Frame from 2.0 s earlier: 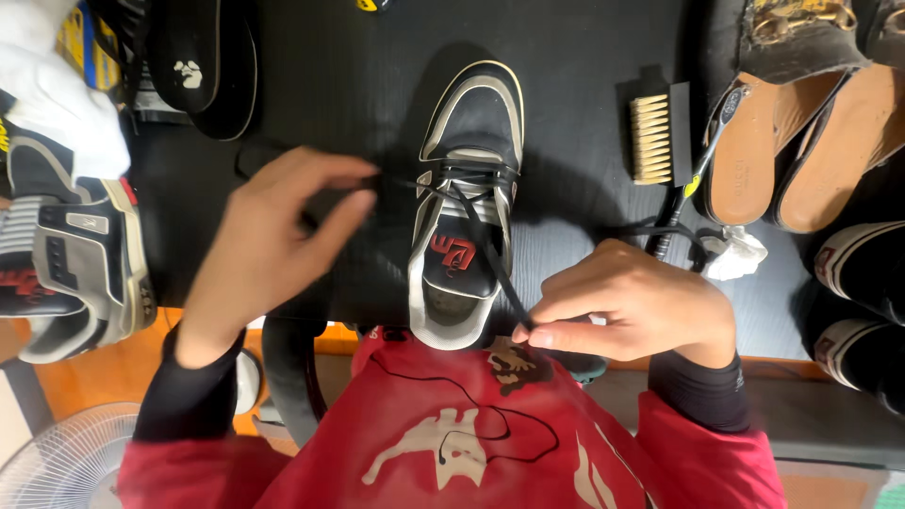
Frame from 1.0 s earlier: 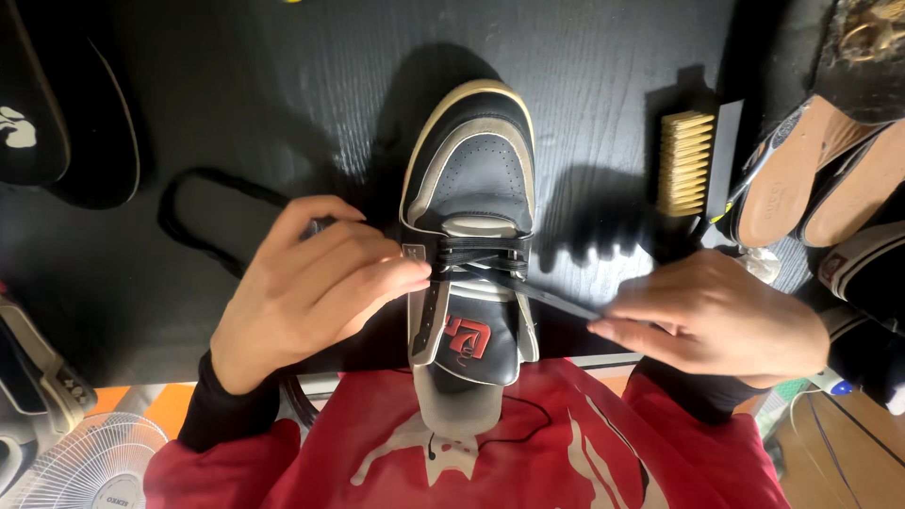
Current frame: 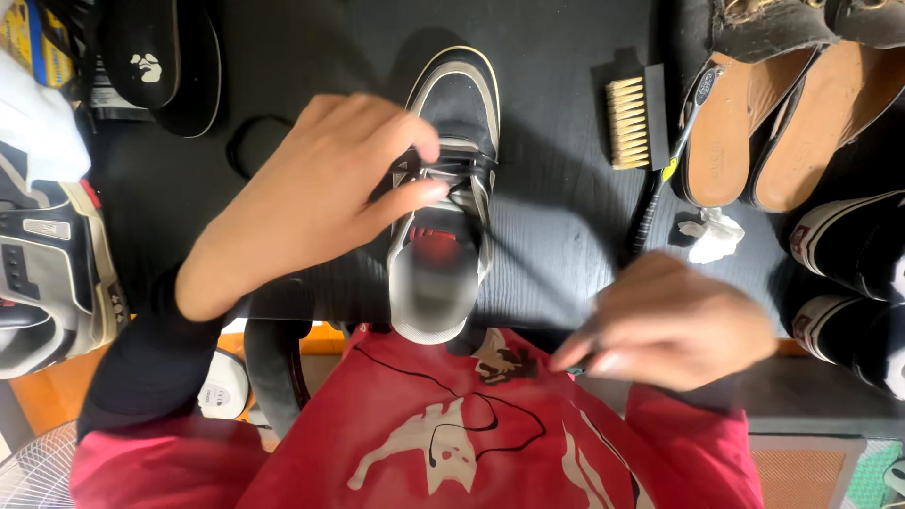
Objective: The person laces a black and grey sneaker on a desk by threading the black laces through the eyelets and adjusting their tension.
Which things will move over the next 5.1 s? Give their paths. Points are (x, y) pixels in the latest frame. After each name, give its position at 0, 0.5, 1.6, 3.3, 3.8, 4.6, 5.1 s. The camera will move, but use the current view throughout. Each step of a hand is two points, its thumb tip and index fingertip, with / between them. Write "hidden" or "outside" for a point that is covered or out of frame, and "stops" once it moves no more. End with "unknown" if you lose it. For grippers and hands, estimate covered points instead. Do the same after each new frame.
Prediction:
black and grey sneaker: (445, 198) (450, 194) (462, 202) (411, 181) (422, 172) (396, 215) (424, 213)
black shoelace: (458, 184) (460, 182) (455, 226) (395, 156) (415, 158) (431, 193) (442, 212)
left hand: (436, 192)/(426, 158) (383, 199)/(401, 182) (463, 176)/(436, 171) (129, 20)/(124, 61) (192, 352)/(187, 291) (391, 256)/(371, 203) (405, 240)/(402, 213)
right hand: (591, 364)/(566, 356) (681, 291)/(679, 293) (463, 462)/(464, 445) (696, 240)/(668, 249) (747, 205)/(709, 226) (473, 257)/(490, 229) (497, 266)/(516, 255)

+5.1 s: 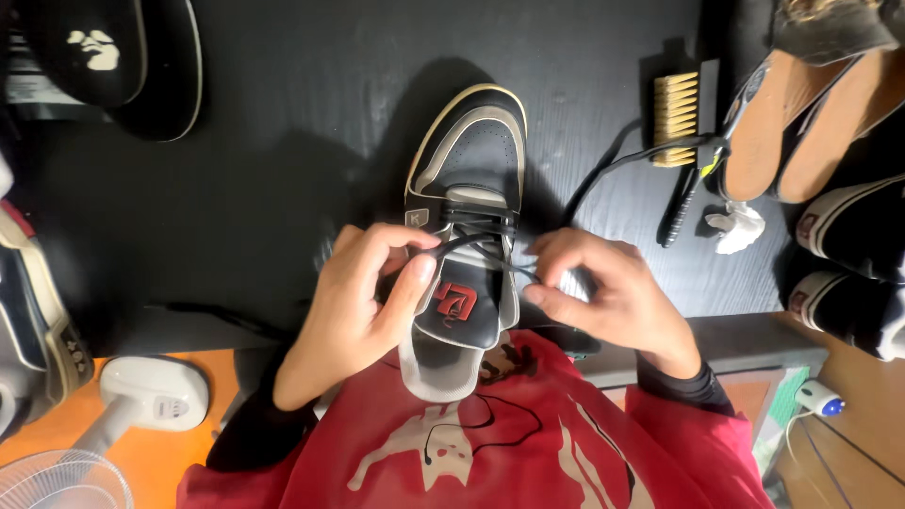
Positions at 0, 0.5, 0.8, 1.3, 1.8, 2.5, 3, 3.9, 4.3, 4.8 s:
black and grey sneaker: (462, 243) (473, 235) (473, 235) (473, 235) (473, 235) (484, 227) (491, 235) (489, 261) (473, 313) (470, 305)
black shoelace: (472, 235) (475, 246) (473, 248) (474, 227) (479, 214) (490, 218) (479, 216) (475, 206) (477, 179) (478, 159)
left hand: (434, 269)/(429, 237) (424, 255)/(400, 258) (409, 253)/(395, 260) (399, 222)/(391, 240) (408, 190)/(400, 190) (453, 251)/(470, 215) (464, 240)/(462, 223) (461, 249)/(445, 249) (478, 317)/(475, 304) (484, 303)/(486, 278)
right hand: (531, 292)/(553, 280) (551, 288)/(555, 269) (549, 303)/(552, 294) (571, 238)/(589, 216) (590, 235)/(593, 279) (589, 257)/(587, 299) (552, 280)/(550, 304) (766, 334)/(771, 316) (788, 376)/(789, 353) (802, 368)/(788, 352)

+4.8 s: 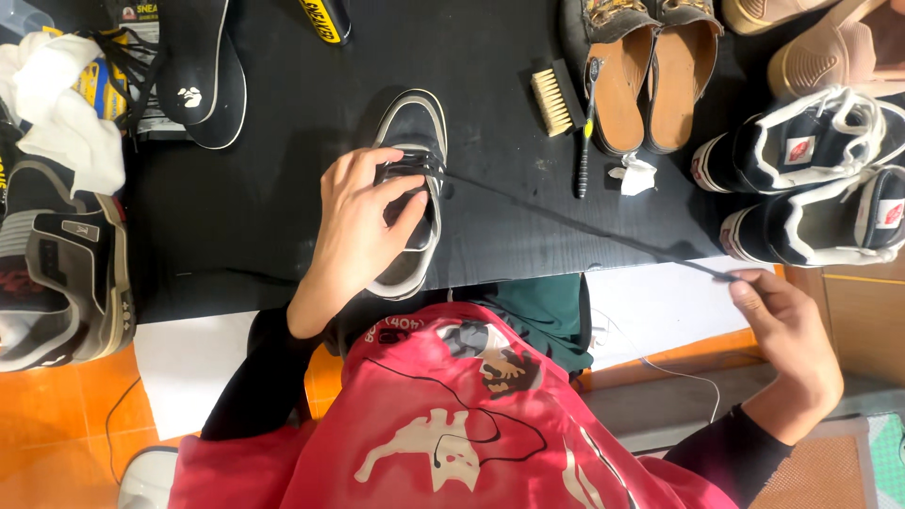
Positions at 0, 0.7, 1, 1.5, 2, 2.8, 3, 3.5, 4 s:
black and grey sneaker: (410, 195) (423, 175) (423, 173) (426, 163) (421, 167) (428, 189) (426, 193) (427, 202) (429, 203)
left hand: (421, 197)/(421, 180) (431, 194)/(432, 175) (431, 197)/(433, 172) (430, 194)/(430, 173) (431, 195)/(431, 172) (427, 192)/(420, 190) (402, 209)/(394, 205) (437, 204)/(427, 191) (425, 201)/(417, 204)
right hand: (736, 284)/(726, 281) (525, 245)/(527, 262) (454, 180)/(453, 170) (459, 180)/(455, 172) (451, 181)/(451, 167) (449, 195)/(458, 177) (458, 195)/(467, 184) (458, 196)/(466, 184) (462, 194)/(476, 194)

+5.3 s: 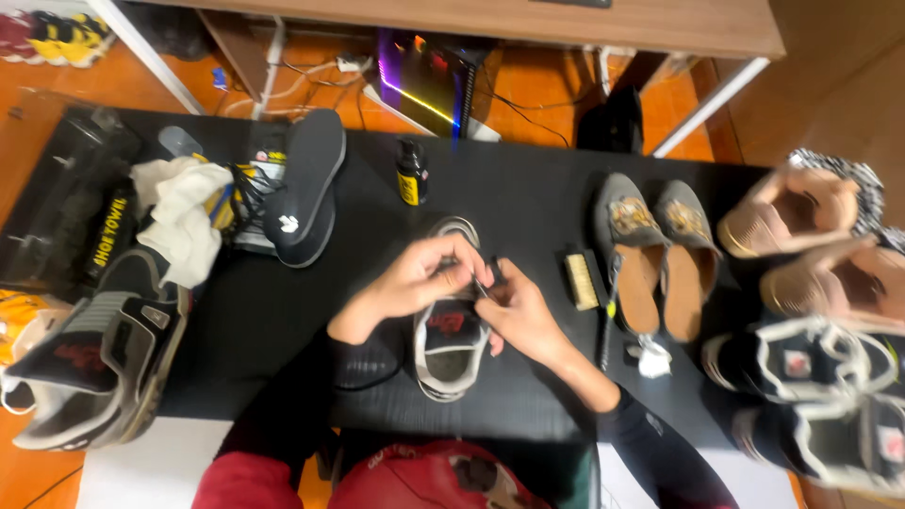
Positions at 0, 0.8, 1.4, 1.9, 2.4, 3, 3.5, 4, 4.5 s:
black and grey sneaker: (451, 311) (458, 290) (461, 297) stops
black shoelace: (464, 286) (475, 260) (473, 264) (466, 267) (463, 262) stops
left hand: (469, 273)/(474, 279) (470, 277)/(474, 281) (456, 257)/(461, 270) (370, 250)/(377, 265) (370, 240)/(372, 249) (371, 227)/(373, 236) (375, 226)/(377, 236) stops

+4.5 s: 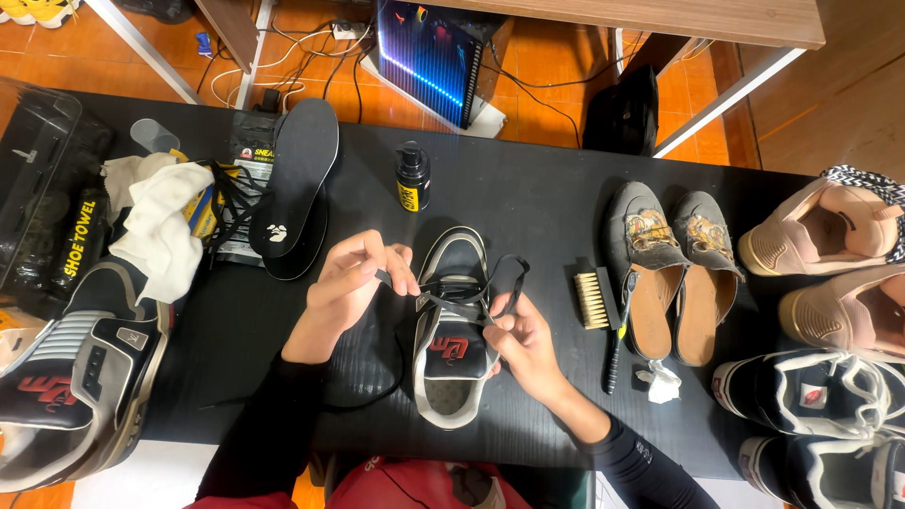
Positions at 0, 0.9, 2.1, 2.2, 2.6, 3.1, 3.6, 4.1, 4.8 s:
black shoelace: (457, 296) (457, 296) (451, 336) (453, 333) (462, 315) (475, 307) stops
left hand: (369, 267)/(373, 277) (362, 261)/(365, 271) (238, 394)/(245, 389) (195, 376)/(207, 373) (250, 285)/(272, 300) (469, 361)/(467, 337) (473, 344)/(474, 330) stops
right hand: (491, 331)/(494, 312) (492, 332)/(493, 314) (487, 351)/(498, 327) (488, 343)/(499, 321) stops

